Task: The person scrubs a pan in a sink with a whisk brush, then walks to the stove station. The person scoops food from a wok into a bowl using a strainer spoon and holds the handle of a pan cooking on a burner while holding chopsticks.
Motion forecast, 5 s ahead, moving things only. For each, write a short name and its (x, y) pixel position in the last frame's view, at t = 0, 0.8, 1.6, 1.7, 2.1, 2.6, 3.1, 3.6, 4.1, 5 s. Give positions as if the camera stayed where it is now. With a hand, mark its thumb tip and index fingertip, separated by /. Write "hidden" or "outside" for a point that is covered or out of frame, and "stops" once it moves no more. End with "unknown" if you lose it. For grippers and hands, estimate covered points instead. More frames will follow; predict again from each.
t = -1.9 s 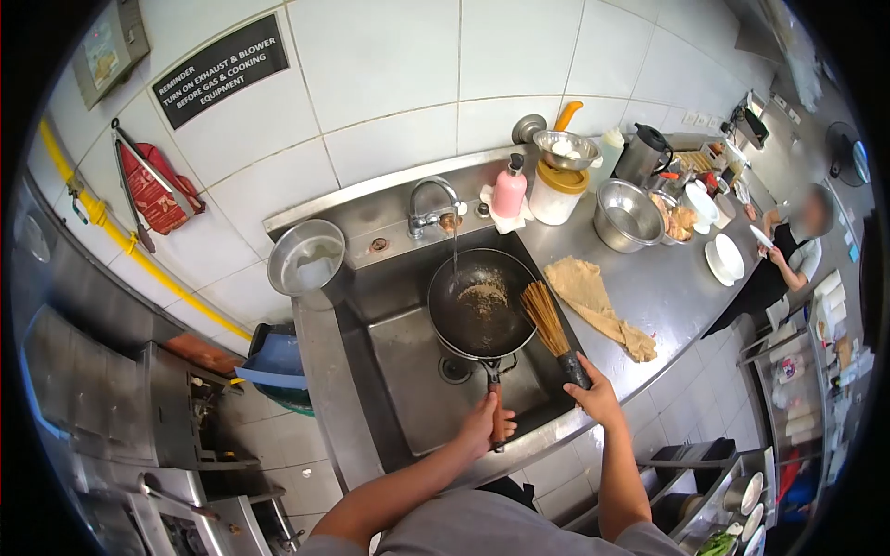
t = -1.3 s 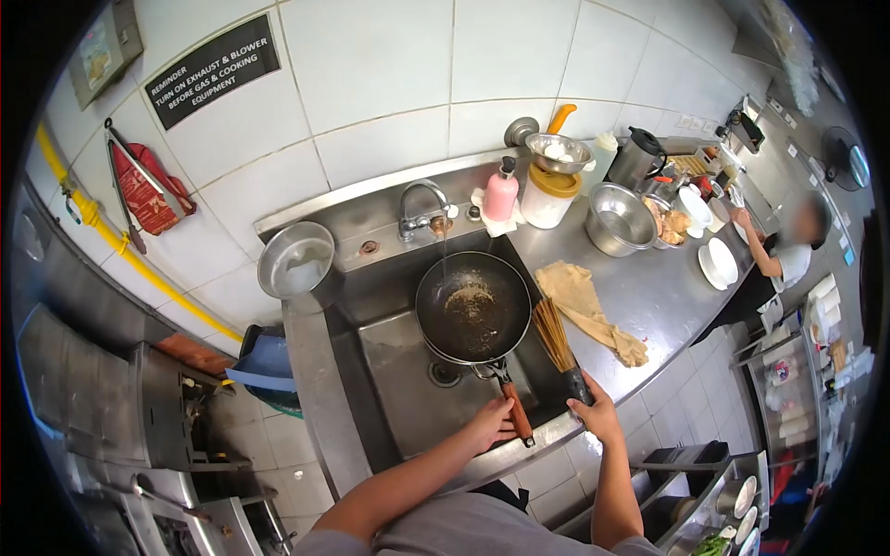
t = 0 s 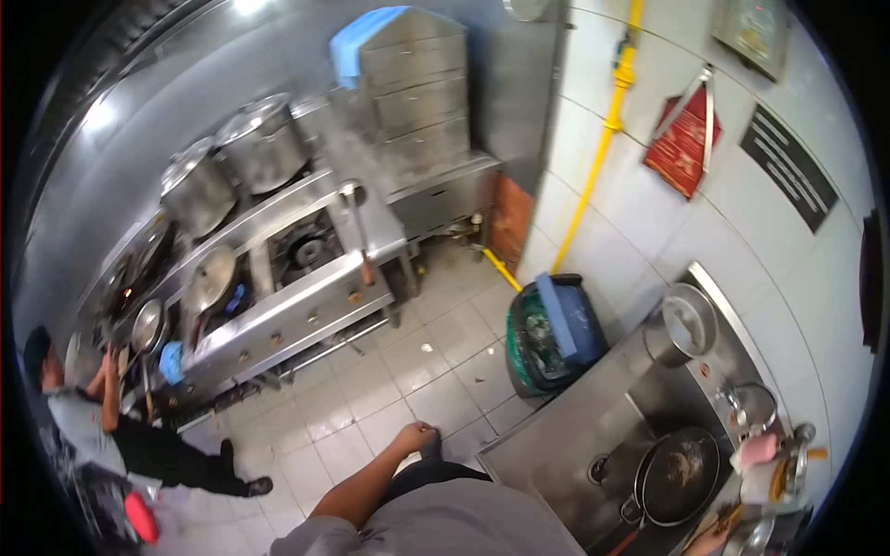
lidded pan with dark red handle: (213, 279) (213, 279) (213, 279) (213, 279) (213, 279) (213, 279) (213, 279) (213, 279) (192, 295) (183, 297)
left hand: (433, 430)/(430, 426) (349, 476)/(352, 477) (300, 496)/(318, 504) (295, 485)/(312, 491) (273, 437)/(277, 439) (269, 436)/(275, 439) (265, 449)/(271, 453) (251, 490)/(258, 495) (259, 501)/(265, 504) (257, 521)/(265, 524)
right hand: (719, 521)/(731, 518) (428, 368)/(425, 348) (268, 384)/(264, 383) (258, 377)/(253, 378) (249, 349)/(246, 354) (249, 354)/(248, 359) (246, 376)/(250, 377) (258, 370)/(262, 358) (187, 318)/(192, 330) (192, 324)/(197, 328)

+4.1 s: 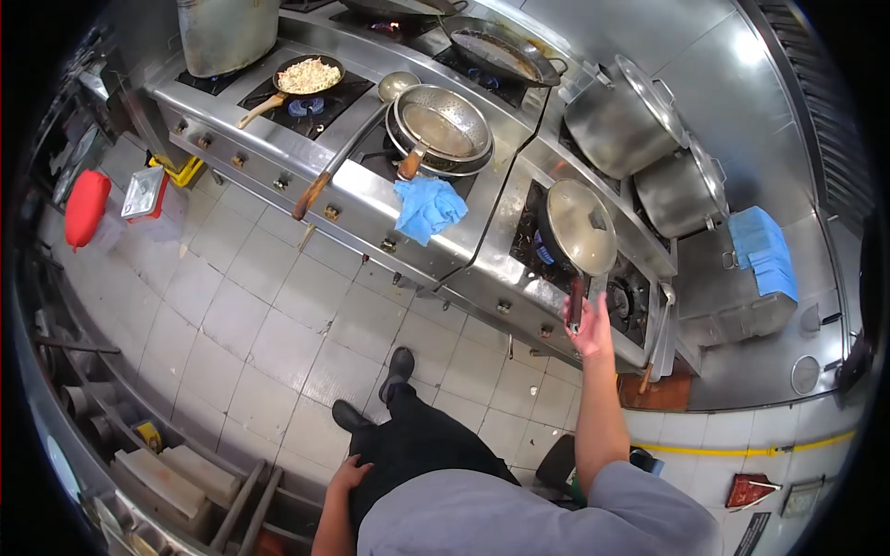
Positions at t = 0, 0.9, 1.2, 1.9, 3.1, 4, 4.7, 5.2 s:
left hand: (373, 461)/(357, 451) (336, 471)/(328, 466) (324, 482)/(328, 474) (249, 437)/(249, 430) unknown
right hand: (602, 291)/(576, 292) (574, 280)/(572, 290) (591, 305)/(570, 313) (333, 319)/(334, 316) (264, 306)/(265, 307) (224, 384)/(224, 380) (252, 363)/(253, 358) unknown

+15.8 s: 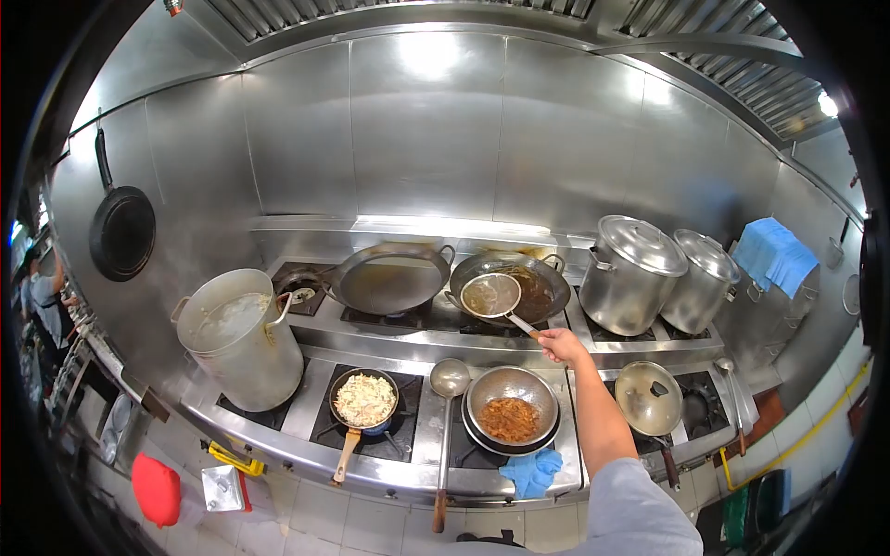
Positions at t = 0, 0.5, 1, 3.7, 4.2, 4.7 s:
mesh strainer spoon with wooden handle: hidden hidden (535, 369) (511, 407) stops

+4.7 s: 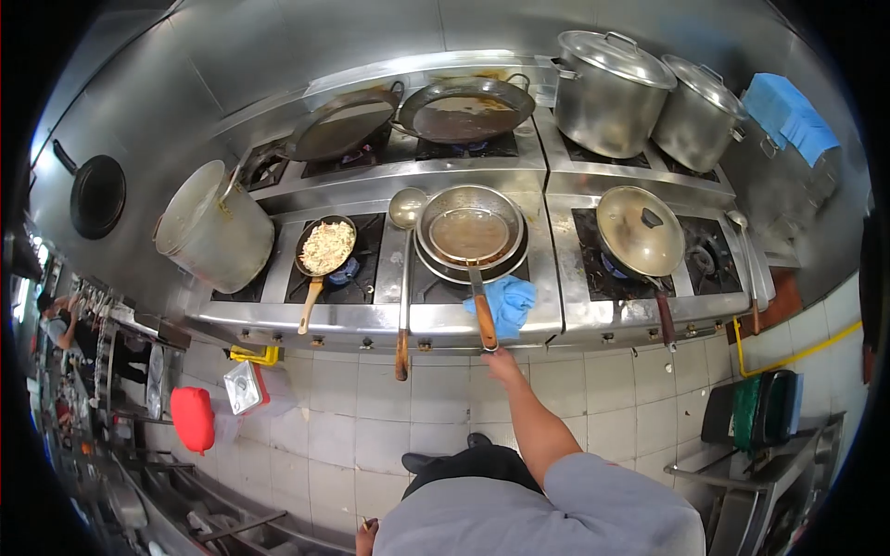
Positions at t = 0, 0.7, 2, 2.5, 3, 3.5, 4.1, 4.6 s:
small frying pan of food with light wooden handle: (327, 246) (327, 246) (327, 246) (325, 247) (329, 255) (343, 253) (328, 251) (332, 252)
chopsticks: hidden hidden hidden (305, 513) (288, 500) (272, 487) (259, 483) (248, 488)
left hand: (369, 518)/(374, 517) (379, 532)/(383, 533) (374, 527)/(374, 523) (306, 507)/(308, 499) (270, 495)/(272, 489) (272, 476)/(275, 469) (256, 456)/(260, 450) (248, 468)/(252, 463)
right hand: (483, 352)/(490, 342) (483, 348)/(489, 347) (477, 429)/(483, 428) (299, 292)/(300, 301) (317, 306)/(325, 313) (359, 275)/(376, 275) (304, 300)/(308, 310) (310, 300)/(318, 311)

